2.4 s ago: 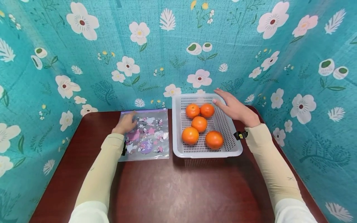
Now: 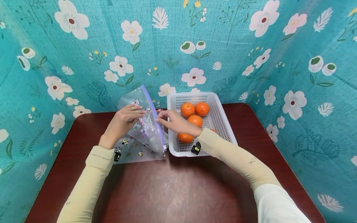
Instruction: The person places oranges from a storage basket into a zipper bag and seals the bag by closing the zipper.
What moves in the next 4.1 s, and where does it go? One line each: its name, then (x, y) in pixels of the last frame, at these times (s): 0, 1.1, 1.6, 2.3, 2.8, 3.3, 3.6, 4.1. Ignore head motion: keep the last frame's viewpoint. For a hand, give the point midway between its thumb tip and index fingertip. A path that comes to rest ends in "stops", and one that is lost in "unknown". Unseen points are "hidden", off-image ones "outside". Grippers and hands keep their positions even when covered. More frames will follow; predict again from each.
left hand: (145, 117) (147, 115) (142, 117) (134, 110) (120, 104) (132, 107) (138, 109) (140, 109)
right hand: (160, 122) (156, 116) (161, 116) (166, 115) (169, 118) (166, 120) stops

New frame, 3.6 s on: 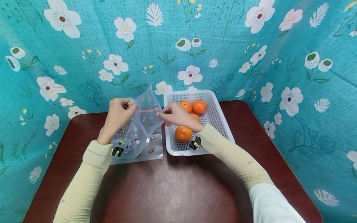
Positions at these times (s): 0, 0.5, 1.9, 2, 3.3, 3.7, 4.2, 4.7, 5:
clear printed bag with purple zipper: (138, 126) (139, 127) (140, 126) (140, 126) (148, 129) (145, 130) (141, 129) (140, 125) (143, 122)
left hand: (134, 108) (135, 108) (142, 108) (143, 109) (132, 104) (141, 105) (141, 104) (138, 108) (140, 109)
right hand: (162, 118) (161, 117) (170, 114) (167, 113) (168, 123) (165, 123) (178, 120) (185, 136) (186, 136)

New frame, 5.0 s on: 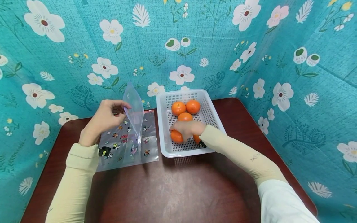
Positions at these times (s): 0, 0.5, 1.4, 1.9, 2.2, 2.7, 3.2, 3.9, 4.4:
clear printed bag with purple zipper: (134, 125) (133, 129) (136, 131) (134, 135) (134, 135) (135, 135) (136, 133) (135, 129) (133, 128)
orange: (177, 136) (175, 129) (149, 96) (149, 105) (148, 109) (147, 115) (132, 142) (130, 142) (128, 142)
right hand: (179, 137) (175, 131) (149, 95) (149, 106) (148, 109) (145, 115) (146, 115) (176, 112) (195, 128)

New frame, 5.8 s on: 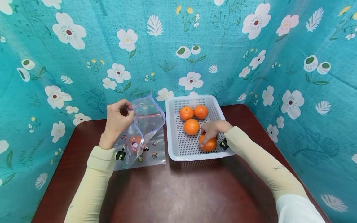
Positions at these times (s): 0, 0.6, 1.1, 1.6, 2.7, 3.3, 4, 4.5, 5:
orange: (208, 142) (203, 137) (194, 129) (179, 119) (142, 114) (137, 117) (136, 120) (137, 139) (139, 139)
right hand: (204, 142) (202, 134) (196, 127) (188, 116) (153, 110) (146, 117) (145, 120) (147, 116) (160, 110)

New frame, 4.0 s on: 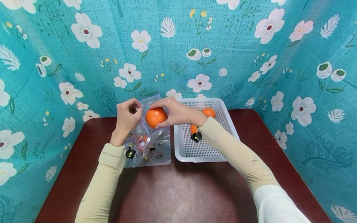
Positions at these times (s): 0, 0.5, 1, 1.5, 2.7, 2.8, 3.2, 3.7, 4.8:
orange: (156, 118) (153, 137) (155, 138) stops
right hand: (155, 119) (157, 116) (170, 110) (181, 114) (196, 128) (197, 129) (199, 131) stops

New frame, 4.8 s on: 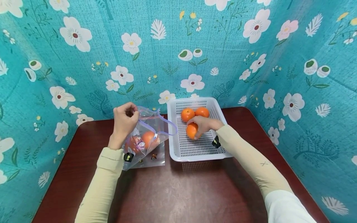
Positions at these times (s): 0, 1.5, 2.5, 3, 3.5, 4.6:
orange: (193, 131) (192, 122) (180, 119) (169, 123) (164, 123) (156, 124)
right hand: (194, 132) (191, 123) (180, 119) (170, 123) (165, 123) (158, 124)

